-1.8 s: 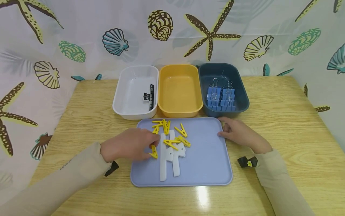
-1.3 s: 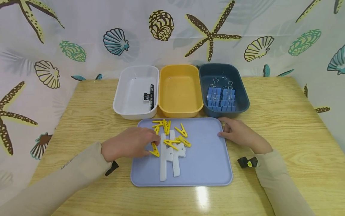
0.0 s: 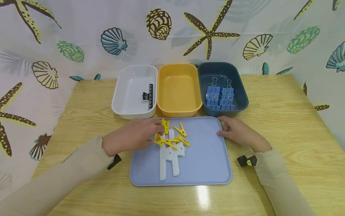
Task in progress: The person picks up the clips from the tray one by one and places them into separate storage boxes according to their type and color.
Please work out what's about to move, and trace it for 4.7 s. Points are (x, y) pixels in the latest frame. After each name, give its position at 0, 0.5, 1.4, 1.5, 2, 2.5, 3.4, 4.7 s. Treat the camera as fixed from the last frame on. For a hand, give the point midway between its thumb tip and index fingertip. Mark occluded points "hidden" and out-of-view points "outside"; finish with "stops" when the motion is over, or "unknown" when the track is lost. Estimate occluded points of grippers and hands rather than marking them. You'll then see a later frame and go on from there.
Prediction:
yellow clothespin: (158, 140) (161, 136) (167, 130) (168, 129) (170, 126) (173, 125) (175, 122) (178, 114)
left hand: (159, 139) (161, 135) (168, 132) (170, 131) (173, 125) (174, 123) (177, 121) (180, 113)

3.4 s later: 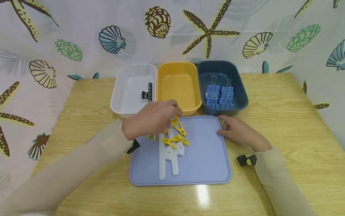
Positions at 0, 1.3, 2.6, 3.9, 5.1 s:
yellow clothespin: (175, 121) (178, 113) (180, 104) (185, 100) (187, 102)
left hand: (177, 120) (179, 113) (182, 102) (185, 100) (184, 99)

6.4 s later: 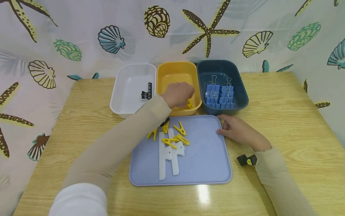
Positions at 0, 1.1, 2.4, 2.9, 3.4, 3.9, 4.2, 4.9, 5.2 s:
left hand: (188, 100) (186, 98) (179, 99) (177, 101) (176, 104) (176, 108) (175, 110) (174, 118) (174, 120)

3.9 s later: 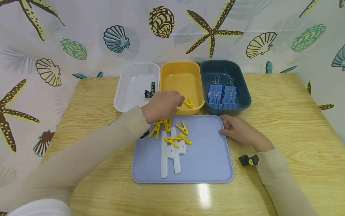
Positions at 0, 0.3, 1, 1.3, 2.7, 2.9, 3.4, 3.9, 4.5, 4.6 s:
left hand: (179, 107) (178, 110) (177, 117) (177, 120) (171, 141) (171, 143) (174, 144) (177, 148) (175, 148) (174, 148)

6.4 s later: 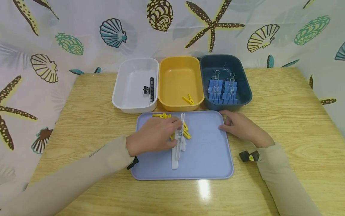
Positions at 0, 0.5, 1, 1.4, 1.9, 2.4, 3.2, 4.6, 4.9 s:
long white clip with black piano-key pattern: (180, 136) (179, 135) (176, 135) (175, 136) (176, 134) (177, 133) (177, 133) (171, 118) (170, 116)
left hand: (177, 134) (173, 132) (171, 131) (172, 130) (175, 132) (177, 132) (176, 130) (170, 115) (169, 113)

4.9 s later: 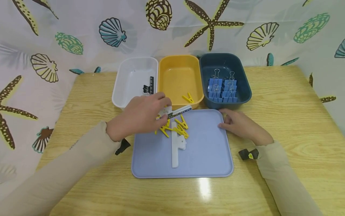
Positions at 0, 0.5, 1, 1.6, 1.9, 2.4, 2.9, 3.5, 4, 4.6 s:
long white clip with black piano-key pattern: (170, 115) (167, 107) (166, 103) (161, 97) (160, 95) (156, 92) (153, 90) (150, 86) (147, 84) (146, 83)
left hand: (168, 111) (166, 106) (164, 101) (160, 96) (158, 93) (155, 90) (150, 87) (147, 84) (143, 82) (142, 82)

